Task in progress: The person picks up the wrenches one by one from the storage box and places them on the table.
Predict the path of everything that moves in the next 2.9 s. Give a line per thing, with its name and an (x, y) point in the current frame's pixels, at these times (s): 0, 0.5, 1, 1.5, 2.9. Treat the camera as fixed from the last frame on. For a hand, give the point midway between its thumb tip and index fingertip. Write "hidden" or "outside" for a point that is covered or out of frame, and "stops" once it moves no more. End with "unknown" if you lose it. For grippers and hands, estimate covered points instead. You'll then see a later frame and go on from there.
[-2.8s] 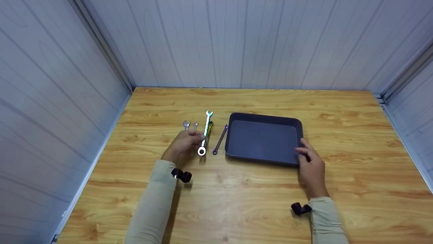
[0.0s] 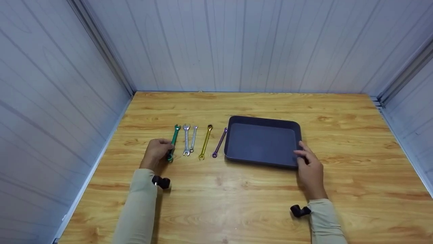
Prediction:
left hand: (170, 143) (171, 144) (169, 145) (167, 144) (189, 145)

